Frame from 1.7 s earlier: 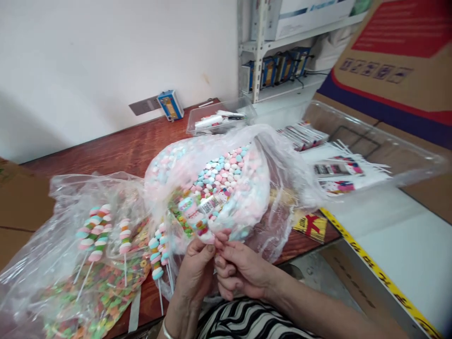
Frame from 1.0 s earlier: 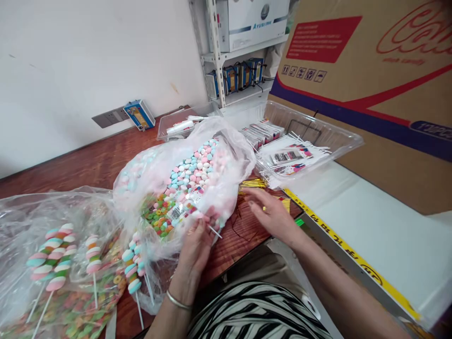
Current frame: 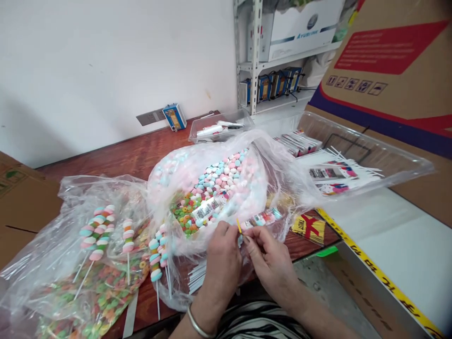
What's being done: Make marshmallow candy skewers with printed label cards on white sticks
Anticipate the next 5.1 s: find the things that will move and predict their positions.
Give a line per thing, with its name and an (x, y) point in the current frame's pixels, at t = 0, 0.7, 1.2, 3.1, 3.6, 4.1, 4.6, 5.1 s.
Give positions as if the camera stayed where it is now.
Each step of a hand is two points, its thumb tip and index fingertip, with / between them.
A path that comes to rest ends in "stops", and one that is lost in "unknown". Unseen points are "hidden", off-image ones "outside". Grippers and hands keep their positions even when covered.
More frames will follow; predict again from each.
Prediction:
wrapped marshmallow skewer: (262, 219) (244, 204) (245, 204) (224, 266) outside hidden hidden hidden
left hand: (237, 234)/(244, 239) (233, 222)/(237, 223) (236, 228)/(241, 221) (219, 279)/(237, 230) outside (146, 320)/(158, 304) (233, 226)/(238, 230) (205, 211)/(206, 201)
right hand: (249, 239)/(245, 241) (240, 224)/(241, 221) (242, 225)/(240, 231) unknown

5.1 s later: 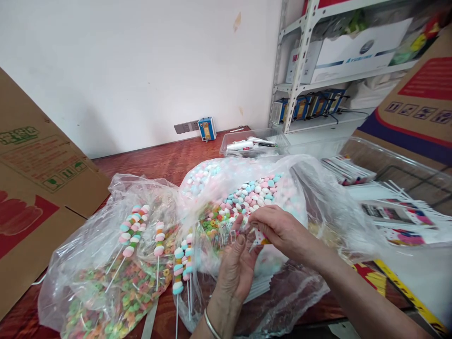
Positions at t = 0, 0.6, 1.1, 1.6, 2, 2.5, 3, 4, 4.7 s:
clear printed candy wrapper: (237, 234) (241, 246) (242, 245) (241, 251) (240, 252) (233, 250) (233, 251) (235, 243) (236, 233)
left hand: (243, 234)/(242, 221) (244, 239)/(240, 240) (232, 237)/(235, 251) (242, 245)/(237, 244) (245, 247)/(244, 249) (234, 243)/(233, 245) (233, 244)/(234, 241) (244, 241)/(241, 236) (242, 229)/(240, 230)
right hand: (254, 220)/(250, 230) (260, 243)/(265, 255) (277, 233)/(266, 244) (265, 252)/(258, 252) (269, 255)/(262, 255) (267, 266)/(261, 251) (263, 263)/(259, 251) (258, 247)/(248, 239) (254, 240)/(249, 236)

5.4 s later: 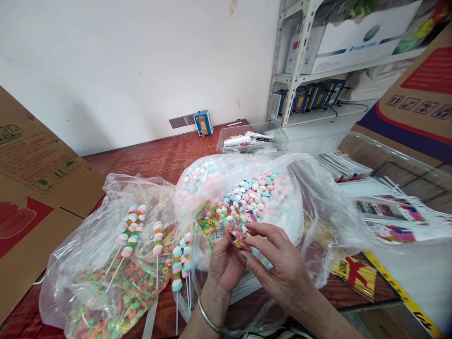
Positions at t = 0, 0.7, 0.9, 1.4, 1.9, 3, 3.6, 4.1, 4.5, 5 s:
pink and white marshmallow skewer: (157, 239) (157, 239) (157, 239) (165, 247) hidden (214, 263) (217, 260) (221, 257) (223, 253) (227, 243)
clear printed candy wrapper: (234, 234) (96, 309) outside (112, 286) (148, 261) (180, 246) (190, 237) (196, 235) (197, 230) (206, 219)
left hand: (230, 228)/(230, 228) (91, 301)/(92, 300) (50, 336)/outside (100, 284)/(101, 286) (148, 254)/(148, 257) (181, 231)/(182, 232) (191, 222)/(195, 228) (199, 221)/(204, 227) (198, 220)/(207, 225) (212, 221)/(221, 223)
right hand: (248, 249)/(241, 241) (177, 262)/(178, 269) (154, 268)/(160, 261) (189, 274)/(197, 288) unknown

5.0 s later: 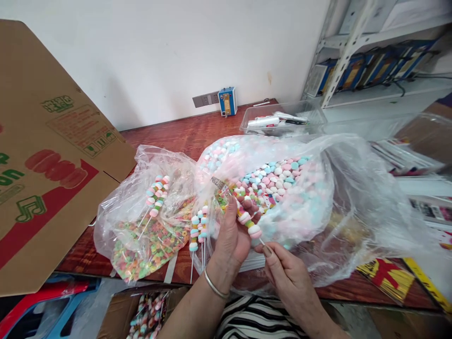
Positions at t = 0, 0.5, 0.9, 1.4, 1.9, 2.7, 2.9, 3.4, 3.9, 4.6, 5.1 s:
pink and white marshmallow skewer: (244, 218) (245, 224) (248, 221) (251, 221) (255, 223) stops
clear printed candy wrapper: (226, 192) (225, 197) (227, 196) (229, 198) (234, 199) (228, 193) (229, 197) (235, 195) (233, 193) (236, 195) (239, 204)
left hand: (232, 195)/(240, 198) (226, 188)/(231, 195) (225, 188)/(236, 191) (239, 196)/(241, 191) (246, 200)/(248, 203) (249, 206)/(248, 196) (245, 200)/(249, 199) (251, 207)/(265, 209) (253, 204)/(256, 201) (253, 204)/(261, 207) (240, 188)/(243, 181)
right hand: (263, 249)/(256, 256) (268, 258)/(263, 250) (268, 252)/(260, 256) (272, 252)/(263, 252) (278, 255)/(271, 248) (280, 247)/(275, 257) (279, 253)/(275, 253) (284, 251)/(279, 253) (281, 247)/(274, 257) (280, 248)/(274, 255) (283, 249)/(279, 247)

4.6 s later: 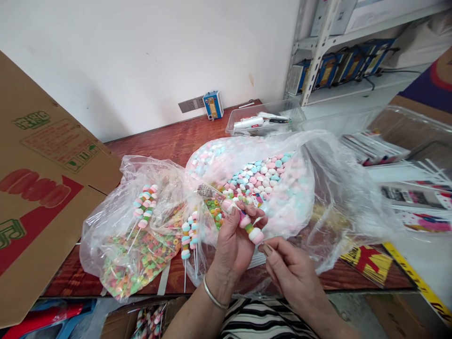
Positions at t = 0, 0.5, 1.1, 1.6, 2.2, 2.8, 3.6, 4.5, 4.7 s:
pink and white marshmallow skewer: (244, 221) (242, 224) (244, 221) (246, 223) (240, 217) (237, 222) (243, 201) (247, 203) (244, 205)
clear printed candy wrapper: (218, 199) (222, 207) (228, 207) (231, 204) (231, 207) (225, 205) (238, 191) (244, 196) (241, 199)
left hand: (235, 206)/(243, 209) (221, 191)/(225, 185) (232, 193)/(237, 192) (233, 196)/(243, 196) (236, 201)/(248, 201) (233, 192)/(234, 194) (257, 205)/(260, 209) (258, 212)/(265, 212) (260, 217)/(270, 214)
right hand: (264, 246)/(260, 255) (267, 247)/(264, 246) (262, 247)/(261, 245) (263, 243)/(259, 258) (261, 245)/(254, 252) (258, 249)/(257, 263) (260, 230)/(257, 239) (260, 228)/(255, 233) (262, 226)/(255, 232)

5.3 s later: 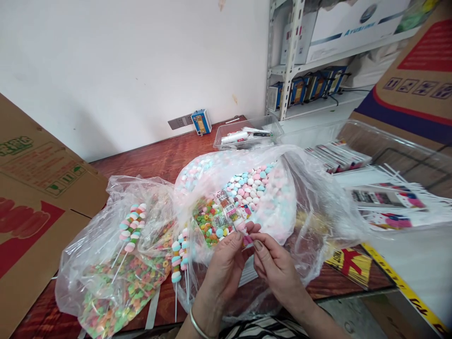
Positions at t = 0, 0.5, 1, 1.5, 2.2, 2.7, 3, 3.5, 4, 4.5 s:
pink and white marshmallow skewer: (233, 216) (238, 215) (234, 217) (238, 218) (290, 261) (246, 228) (244, 227) (245, 226) (263, 224) (253, 222)
clear printed candy wrapper: (230, 210) (236, 212) (232, 213) (237, 215) (291, 255) (245, 224) (243, 224) (244, 222) (264, 219) (254, 218)
left hand: (241, 232)/(251, 227) (249, 235)/(253, 229) (249, 238)/(250, 233) (252, 243)/(258, 239) (288, 285)/(290, 289) (257, 244)/(256, 245) (256, 244)/(255, 244) (256, 243)/(255, 242) (263, 245)/(265, 253) (254, 242)/(255, 247)
right hand: (254, 242)/(246, 241) (252, 237)/(250, 246) (251, 240)/(249, 251) (252, 246)/(252, 259) (301, 259)/(286, 253) (297, 274)/(295, 277) (296, 270)/(293, 277) (306, 266)/(303, 271) (314, 264)/(312, 265) (310, 270)/(307, 272)

